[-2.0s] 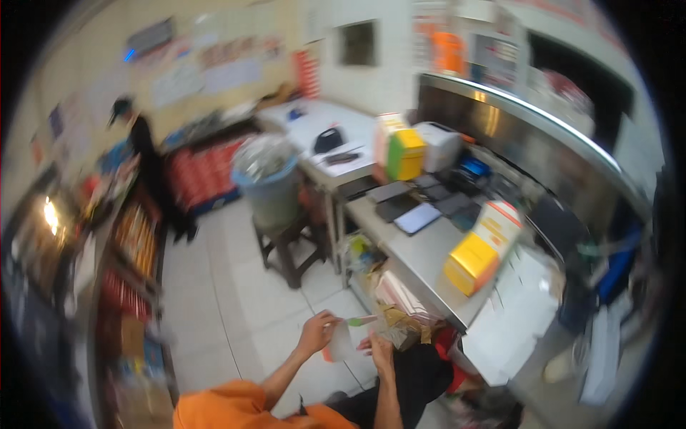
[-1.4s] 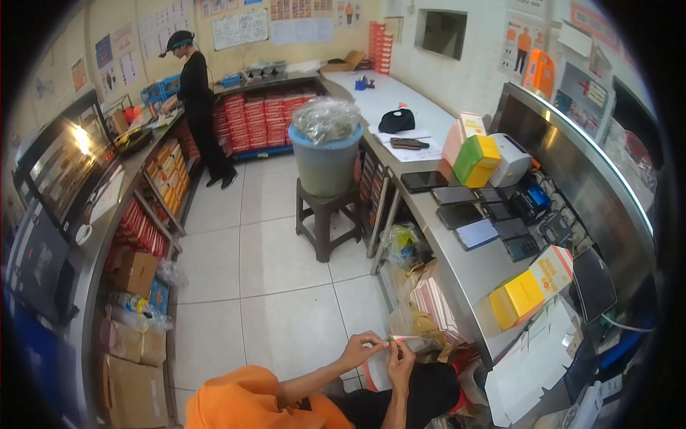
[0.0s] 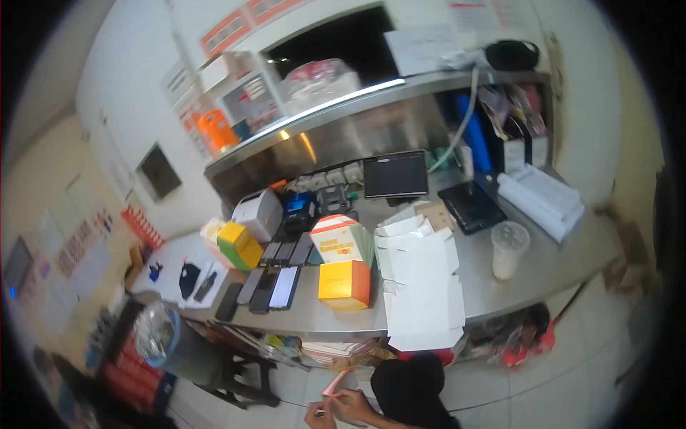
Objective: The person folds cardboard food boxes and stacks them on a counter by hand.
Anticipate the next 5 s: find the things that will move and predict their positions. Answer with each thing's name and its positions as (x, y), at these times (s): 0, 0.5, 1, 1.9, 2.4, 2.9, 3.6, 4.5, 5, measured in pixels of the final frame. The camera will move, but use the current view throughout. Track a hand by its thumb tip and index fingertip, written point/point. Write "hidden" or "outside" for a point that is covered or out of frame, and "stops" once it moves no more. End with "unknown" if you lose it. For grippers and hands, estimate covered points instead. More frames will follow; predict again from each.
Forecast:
yellow, orange and green cardboard food box: (339, 390) (338, 385) (339, 378) (350, 379) (350, 377) (345, 385) (359, 378) stops
left hand: (329, 400)/(329, 403) (335, 394)/(336, 397) (339, 389)/(342, 389) (335, 394)/(337, 397) (331, 392)/(334, 396) (337, 402)/(338, 404) (343, 387)/(342, 387) (340, 385)/(341, 387) (344, 387)/(345, 391)
right hand: (331, 398)/(329, 398) (337, 392)/(336, 392) (336, 391)/(336, 387) (342, 389)/(348, 386) (345, 390)/(350, 388) (339, 404)/(343, 402) (353, 384)/(355, 380) stops

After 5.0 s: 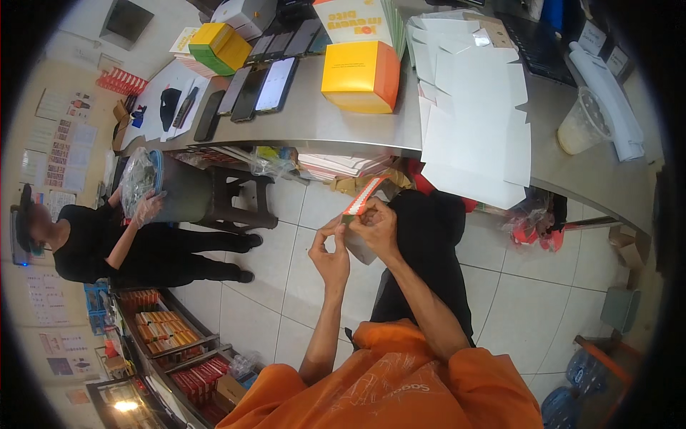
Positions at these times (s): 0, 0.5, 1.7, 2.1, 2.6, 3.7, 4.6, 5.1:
yellow, orange and green cardboard food box: (362, 212) (361, 220) (354, 217) (345, 217) (344, 213) (349, 213) (350, 211) (341, 212)
left hand: (342, 226)/(343, 230) (340, 231)/(337, 232) (347, 231)/(348, 225) (330, 233)/(327, 234) (338, 235)/(337, 234) (340, 234)/(339, 233) (344, 234)/(346, 234) (340, 233)/(338, 234)
right hand: (351, 219)/(356, 214) (353, 224)/(359, 220) (352, 221)/(355, 214) (344, 228)/(346, 224) (345, 228)/(346, 225) (343, 230)/(348, 225) (348, 229)/(354, 227) (344, 230)/(341, 226)

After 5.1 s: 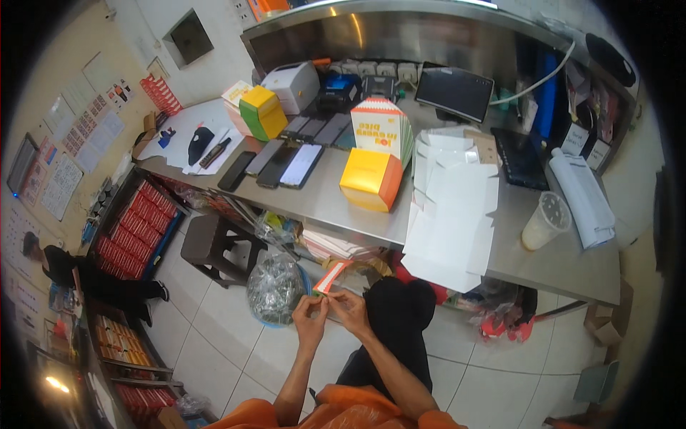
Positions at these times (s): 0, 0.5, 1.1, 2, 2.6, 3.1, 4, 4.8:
yellow, orange and green cardboard food box: (330, 283) (329, 278) (328, 319) (320, 315) (317, 331) (316, 308) (314, 306) (327, 327)
left hand: (325, 300)/(324, 300) (328, 297)/(324, 295) (323, 302)/(316, 293) (293, 284)/(286, 285) (311, 301)/(311, 301) (312, 297)/(316, 294) (322, 305)/(324, 297) (310, 295)/(305, 293)
right hand: (329, 298)/(328, 294) (328, 301)/(325, 292) (318, 321)/(312, 312) (332, 296)/(336, 292) (322, 301)/(320, 296) (325, 300)/(321, 291) (325, 302)/(332, 292) (327, 293)/(335, 292)

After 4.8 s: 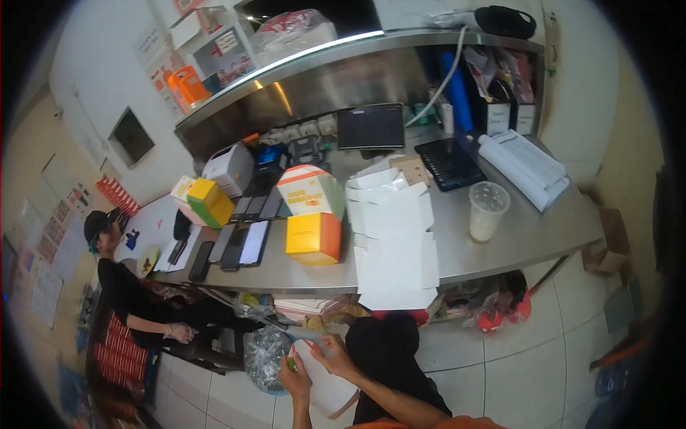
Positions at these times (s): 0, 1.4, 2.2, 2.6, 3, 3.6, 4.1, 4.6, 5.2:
yellow, orange and green cardboard food box: (325, 380) (298, 289) (325, 223) (314, 221) stops
yellow, orange and green cardboard food box: (394, 245) (394, 245) (394, 245) (400, 252) (374, 313) (355, 379) (326, 345) (335, 364) (336, 364)
left hand: (298, 356)/(294, 356) (297, 300)/(265, 269) (315, 209)/(300, 210) (357, 253)/(347, 229) (389, 374)/(398, 371) (329, 368)/(325, 365) (321, 361)/(317, 358) (321, 355)/(320, 365) (316, 356)/(315, 365)
right hand: (313, 350)/(321, 347) (306, 267)/(306, 258) (373, 284)/(366, 234) (413, 277)/(413, 272) (431, 341)/(462, 237) (379, 333)/(385, 321) (334, 345)/(336, 339) (423, 419)/(416, 396) outside

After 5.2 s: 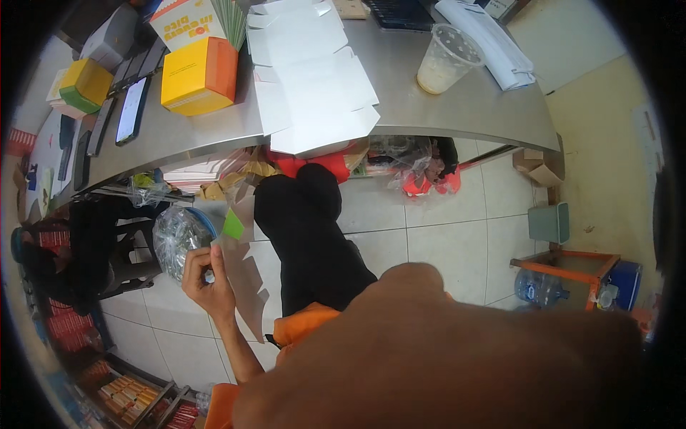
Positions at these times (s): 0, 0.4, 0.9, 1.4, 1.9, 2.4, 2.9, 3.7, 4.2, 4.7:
yellow, orange and green cardboard food box: (240, 255) (242, 254) (240, 255) (235, 254) (231, 255) (233, 253) (227, 261) (222, 271) (220, 274) (231, 222)
left hand: (214, 246)/(216, 259) (213, 246)/(216, 258) (208, 247)/(211, 260) (204, 250)/(208, 261) (203, 253)/(206, 264) (205, 252)/(207, 259) (204, 254)/(206, 264) (204, 260)/(205, 269) (204, 261)/(205, 269) (198, 265)/(198, 271)

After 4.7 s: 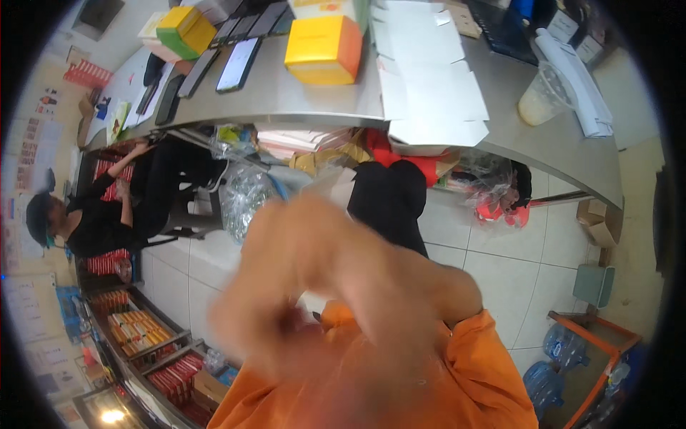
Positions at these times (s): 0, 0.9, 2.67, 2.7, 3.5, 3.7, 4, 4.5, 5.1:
yellow, orange and green cardboard food box: (334, 190) (306, 209) (300, 203) (301, 197) (301, 224) (298, 234) (291, 210) (278, 193) (273, 196)
left hand: (282, 221)/(280, 227) (292, 195)/(293, 203) (284, 192)/(288, 198) (283, 190)/(287, 195) (259, 211)/(253, 216) (246, 208)/(243, 217) (264, 188)/(277, 192) (293, 189)/(292, 189) (280, 202)/(278, 199)
right hand: (272, 389)/(323, 380) (299, 182)/(310, 171) (294, 199)/(286, 187) (293, 198)/(285, 185) (304, 181)/(308, 164) (301, 196)/(300, 182) (296, 199)/(290, 191) (300, 185)/(301, 182) (292, 203)/(290, 199)

